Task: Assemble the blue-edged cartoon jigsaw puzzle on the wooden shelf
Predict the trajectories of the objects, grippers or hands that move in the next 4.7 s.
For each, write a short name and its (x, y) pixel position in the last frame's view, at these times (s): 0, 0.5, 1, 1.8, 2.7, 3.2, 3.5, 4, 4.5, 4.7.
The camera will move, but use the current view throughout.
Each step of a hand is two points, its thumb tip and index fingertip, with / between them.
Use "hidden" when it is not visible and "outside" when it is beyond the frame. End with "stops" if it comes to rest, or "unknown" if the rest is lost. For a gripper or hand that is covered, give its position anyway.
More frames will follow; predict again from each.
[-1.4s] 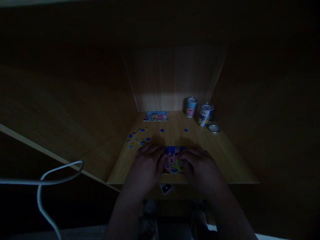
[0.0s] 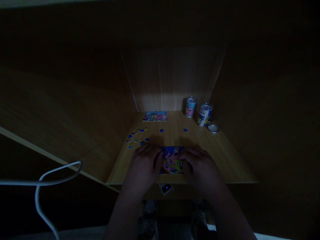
partly assembled blue cartoon jigsaw puzzle: (173, 160) (173, 160) (173, 160) (173, 160) (168, 165) (177, 163) stops
left hand: (161, 154)/(163, 157) (154, 152)/(160, 150) (159, 156)/(164, 156) (159, 156)/(163, 158) (157, 152)/(160, 148) (158, 151)/(157, 157) (159, 152)/(157, 159) (160, 154)/(161, 159) (155, 154)/(156, 159) (156, 154)/(155, 161)
right hand: (185, 162)/(178, 162) (185, 161)/(178, 162) (185, 162)/(179, 162) (185, 160)/(177, 159) (170, 165)/(165, 159) (208, 153)/(202, 145) (202, 151)/(197, 146) (200, 149)/(197, 148) (171, 128)/(170, 128) (161, 133)/(158, 133)

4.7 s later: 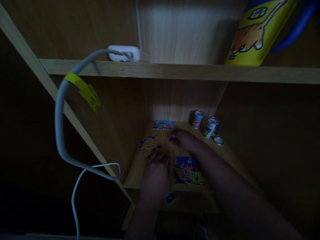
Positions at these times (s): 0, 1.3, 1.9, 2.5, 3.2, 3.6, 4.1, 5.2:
small blue jigsaw piece: (170, 139) (172, 143) (172, 144) (170, 147) (172, 150) stops
small blue jigsaw piece: (193, 140) (193, 140) (193, 140) (193, 140) (193, 140) (193, 140) (193, 140) (187, 143)
left hand: (170, 160)/(170, 166) (179, 173)/(177, 183) (183, 175)/(181, 182) (182, 173)/(180, 183) (182, 173)/(180, 183) (182, 173)/(180, 183) (182, 173)/(180, 182) (181, 172)/(178, 181)
right hand: (172, 141)/(170, 141) (173, 144)/(172, 143) (172, 146)/(172, 144) (171, 146)/(170, 147) (172, 150)/(170, 149) (171, 150)/(171, 150) (190, 134)/(188, 134) (186, 145)/(188, 144)

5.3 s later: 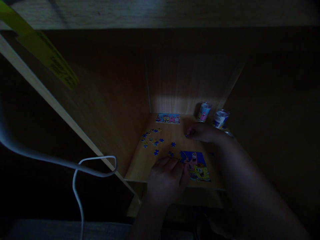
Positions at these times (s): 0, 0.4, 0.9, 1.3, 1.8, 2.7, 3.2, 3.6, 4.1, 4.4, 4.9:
small blue jigsaw piece: (187, 137) (179, 141) (178, 142) (176, 142) (178, 147) (176, 145) (177, 147) (178, 147) hidden hidden hidden
left hand: (184, 165)/(182, 173) (190, 163)/(181, 146) (187, 162)/(182, 149) (185, 161)/(183, 152) (179, 157)/(178, 150) (180, 157)/(179, 151) (179, 157)/(178, 153) (177, 158)/(179, 157) (178, 159)/(180, 158) (178, 159)/(179, 153) (177, 162)/(180, 163)
right hand: (187, 139)/(187, 137) (178, 141)/(177, 140) (177, 141)/(175, 142) (175, 142)/(173, 141) (180, 150)/(179, 147) (177, 147)/(176, 145) (179, 148)/(177, 147) (180, 151)/(178, 149) (179, 148)/(177, 147) (177, 152)/(176, 149) (174, 145)/(172, 143)

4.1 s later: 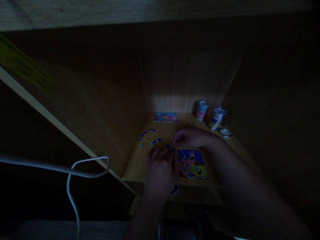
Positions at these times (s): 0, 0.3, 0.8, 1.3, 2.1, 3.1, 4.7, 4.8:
small blue jigsaw piece: hidden hidden hidden hidden hidden (174, 148) (173, 142) (173, 141)
small blue jigsaw piece: (173, 149) hidden hidden hidden (169, 145) hidden (169, 143) (169, 143)
left hand: (174, 158)/(176, 157) (175, 158)/(176, 152) (173, 161)/(176, 162) (161, 157)/(163, 156) (171, 164)/(173, 153) (171, 163)/(176, 157) (179, 196)/(179, 179) (168, 173)/(167, 162)
right hand: (176, 147)/(174, 147) (173, 151)/(173, 148) (171, 144)/(169, 142) (157, 143)/(152, 133) (176, 135)/(177, 134) (174, 150)/(172, 150) (174, 144)/(174, 143) (174, 142)/(174, 141)

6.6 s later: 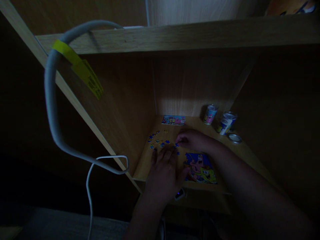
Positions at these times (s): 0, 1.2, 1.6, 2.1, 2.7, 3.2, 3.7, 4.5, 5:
small blue jigsaw piece: (177, 144) (177, 146) (176, 151) (177, 150) (176, 150) (176, 150) (177, 146) (179, 147) hidden
left hand: (187, 168)/(179, 151) (180, 162)/(174, 148) (179, 163)/(177, 147) (173, 158)/(174, 151) (177, 160)/(178, 156) stops
right hand: (178, 145)/(176, 145) (178, 146)/(176, 146) (177, 153)/(177, 153) (179, 153)/(177, 149) (178, 153)/(177, 150) (178, 153)/(177, 151) (180, 147)/(176, 147) (180, 148)/(180, 147) (179, 151)/(180, 151)

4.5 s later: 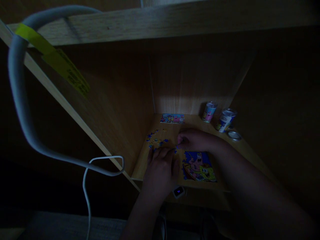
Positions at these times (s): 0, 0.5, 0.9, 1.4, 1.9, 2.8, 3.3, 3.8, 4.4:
small blue jigsaw piece: (178, 146) hidden hidden hidden (182, 140) stops
left hand: (176, 160)/(178, 155) (176, 160)/(178, 155) (176, 161)/(178, 156) (177, 162)/(179, 155) (179, 163)/(180, 152) (177, 162)/(179, 156) (179, 164)/(180, 153) (177, 162)/(178, 154) (166, 156)/(168, 158)
right hand: (179, 147)/(179, 146) (177, 149)/(178, 150) (179, 148)/(180, 150) (178, 150)/(179, 150) (185, 129)/(186, 132) (180, 151)/(179, 149) (180, 150)/(179, 150) (179, 150)/(179, 150) (184, 129)/(185, 132)

